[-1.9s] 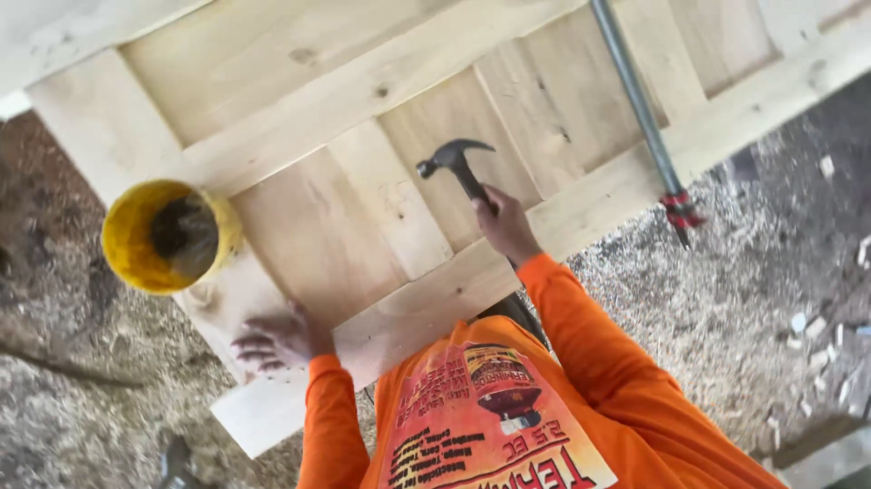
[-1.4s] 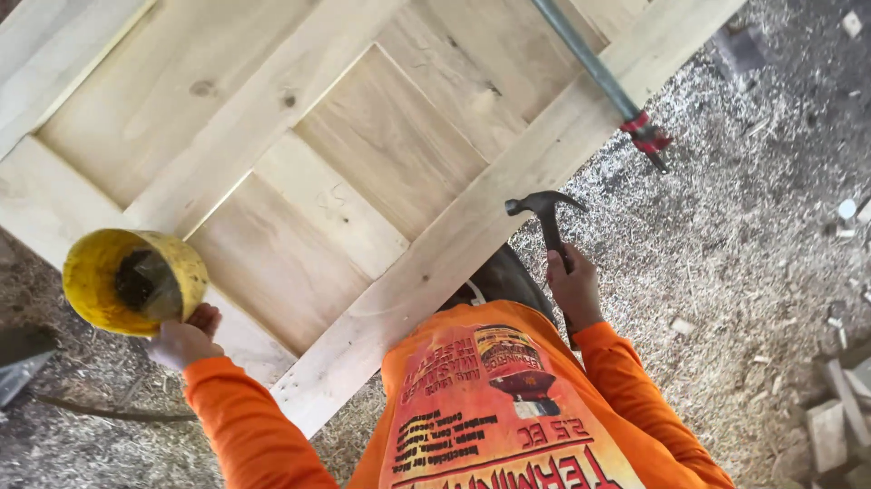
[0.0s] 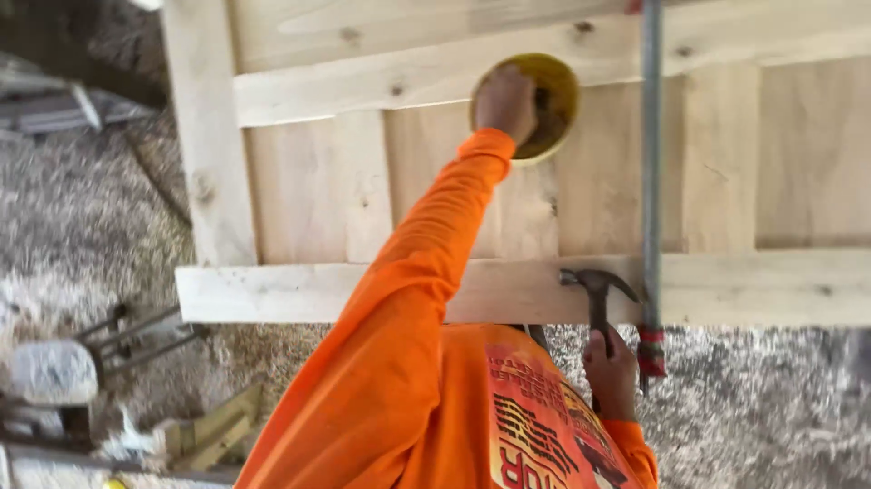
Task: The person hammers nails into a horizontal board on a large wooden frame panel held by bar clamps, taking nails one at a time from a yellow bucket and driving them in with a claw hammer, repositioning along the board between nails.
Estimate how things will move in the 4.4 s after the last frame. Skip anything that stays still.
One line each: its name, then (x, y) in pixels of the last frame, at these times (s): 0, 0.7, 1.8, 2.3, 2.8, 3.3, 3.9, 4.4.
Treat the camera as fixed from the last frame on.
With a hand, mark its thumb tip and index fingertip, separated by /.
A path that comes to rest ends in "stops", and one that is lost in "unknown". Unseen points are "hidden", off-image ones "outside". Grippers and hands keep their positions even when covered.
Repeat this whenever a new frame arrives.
claw hammer: (599, 310) (532, 287) (315, 249) (299, 241) (308, 198) (347, 202) (346, 271) (384, 272)
left hand: (523, 97)/(523, 92) (399, 181)/(411, 168) (339, 261)/(338, 258) (339, 260)/(338, 257) (309, 258)/(312, 250) (285, 266)/(293, 262) (292, 252)/(299, 251) (313, 249)/(311, 251)
right hand: (592, 329)/(585, 335) (529, 307)/(527, 309) (316, 277)/(325, 257) (302, 269)/(304, 242) (298, 243)/(312, 220) (341, 256)/(350, 246) (349, 300)/(359, 284) (382, 293)/(394, 285)

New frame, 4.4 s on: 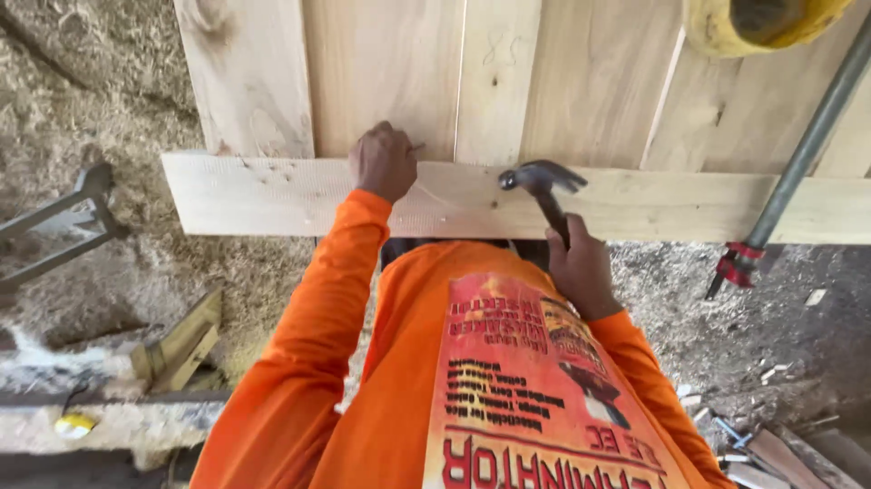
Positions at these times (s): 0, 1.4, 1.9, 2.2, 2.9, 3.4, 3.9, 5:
claw hammer: (547, 198) outside outside outside outside outside outside (580, 166)
small nail: (416, 147) outside outside outside outside outside outside hidden
left hand: (409, 150)/(405, 152) outside outside outside outside outside outside (403, 170)/(414, 144)
right hand: (548, 226)/(558, 216) outside/(611, 24) outside outside outside/(589, 3) outside outside (595, 166)/(568, 192)

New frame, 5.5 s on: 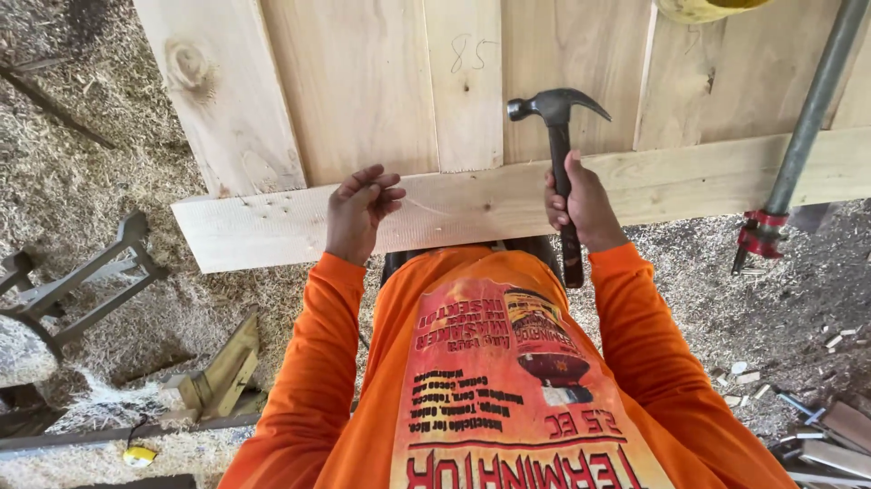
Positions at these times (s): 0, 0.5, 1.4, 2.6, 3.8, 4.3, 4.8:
claw hammer: (559, 152) (415, 134) (328, 131) (570, 196) (520, 167) (496, 147) (482, 160)
left hand: (374, 187)/(380, 169) (328, 189)/(335, 177) (314, 265)/(319, 257) (452, 176)/(449, 178) (454, 166)/(453, 164) stops
right hand: (580, 150)/(552, 185) (431, 148)/(447, 150) (345, 115)/(343, 103) (571, 214)/(577, 193) (526, 190)/(525, 164) (499, 177)/(498, 142) (495, 182)/(498, 157)

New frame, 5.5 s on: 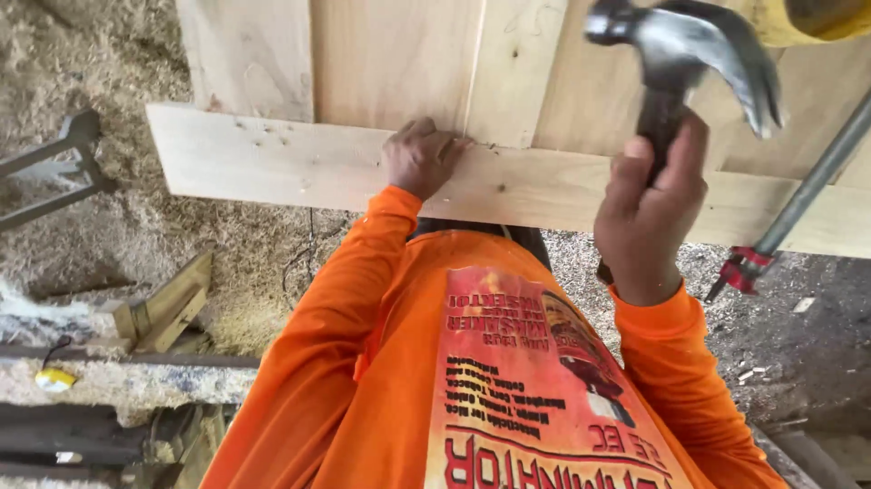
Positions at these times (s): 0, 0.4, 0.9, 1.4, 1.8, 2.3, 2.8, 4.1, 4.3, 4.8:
claw hammer: (667, 88) (636, 113) (534, 169) (583, 164) (586, 165) (742, 221) (823, 83) (831, 174) (843, 224) (831, 231)
yellow bucket: (810, 20) (810, 20) (810, 20) (810, 20) (810, 20) (810, 20) (794, 5) (507, 14) stops
left hand: (466, 143)/(447, 149) (459, 143)/(448, 152) (452, 143)/(455, 137) (464, 138)/(451, 147) (461, 138)/(448, 146) (485, 171)/(494, 153) (580, 207)/(589, 200) (642, 197)/(633, 196) (718, 182)/(716, 181) (713, 166)/(711, 166)
right hand: (618, 136)/(623, 132) (593, 164)/(600, 157) (537, 208)/(549, 191) (586, 165)/(569, 183) (592, 167)/(572, 182) (748, 224)/(717, 231) (851, 58)/(810, 74) (801, 186)/(801, 199) (816, 234)/(810, 247) (815, 249)/(806, 255)

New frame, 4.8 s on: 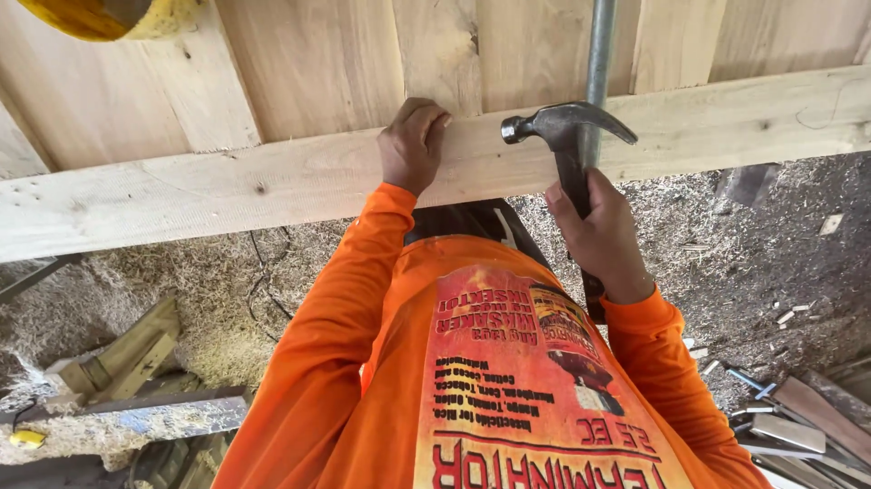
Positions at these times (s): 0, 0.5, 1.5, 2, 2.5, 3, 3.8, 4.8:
claw hammer: (572, 163) (475, 112) (606, 18) (534, 71) (493, 130) (540, 116) (537, 85) outside
left hand: (444, 115)/(442, 116) (442, 117)/(442, 115) (420, 122)/(413, 119) (419, 122)/(410, 118) (413, 122)/(406, 119) (380, 114)/(371, 84) outside outside
right hand: (553, 190)/(561, 198) (489, 132)/(493, 103) (586, 54)/(587, 48) (530, 129)/(542, 128) (497, 167)/(511, 158) (521, 155)/(541, 159) (516, 119)/(521, 137) (538, 9)/(528, 43)

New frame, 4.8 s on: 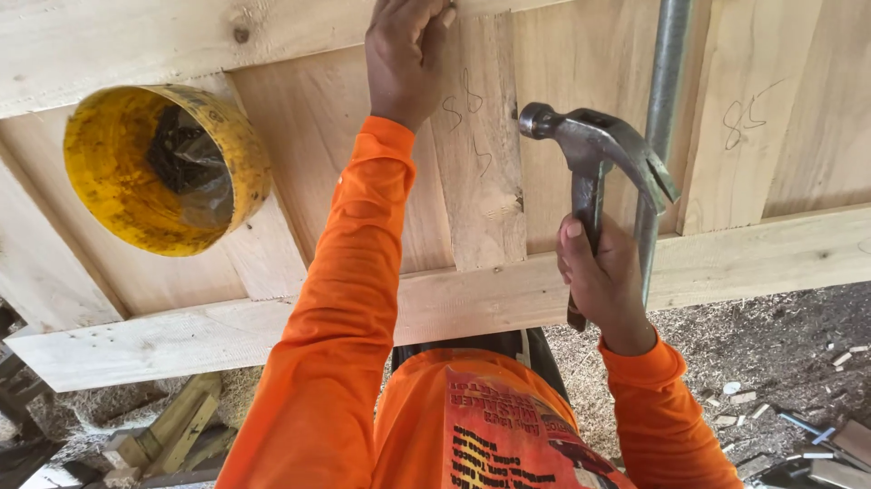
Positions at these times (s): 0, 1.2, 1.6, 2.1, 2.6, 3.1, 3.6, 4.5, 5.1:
claw hammer: (589, 183) (543, 93) (593, 109) (528, 19) (600, 88) (503, 36) (540, 24) (517, 181) (513, 180)
yellow bucket: (167, 170) (167, 170) (167, 170) (167, 170) (167, 170) (167, 170) (167, 170) (304, 188) (297, 193)
left hand: (441, 8)/(442, 9) (441, 18)/outside (420, 73)/(399, 36) (419, 91)/(395, 54) (417, 95)/(394, 58) (420, 102)/(398, 63) (435, 137)/(411, 97) (274, 165)/(283, 155) (279, 177)/(270, 185)
right hand: (572, 224)/(563, 242) (535, 146)/(534, 122) (552, 110)/(556, 110) (540, 64)/(558, 96) (533, 96)/(537, 105) (518, 78)/(532, 113) (543, 73)/(546, 99) (525, 216)/(526, 246) (522, 215)/(522, 245)

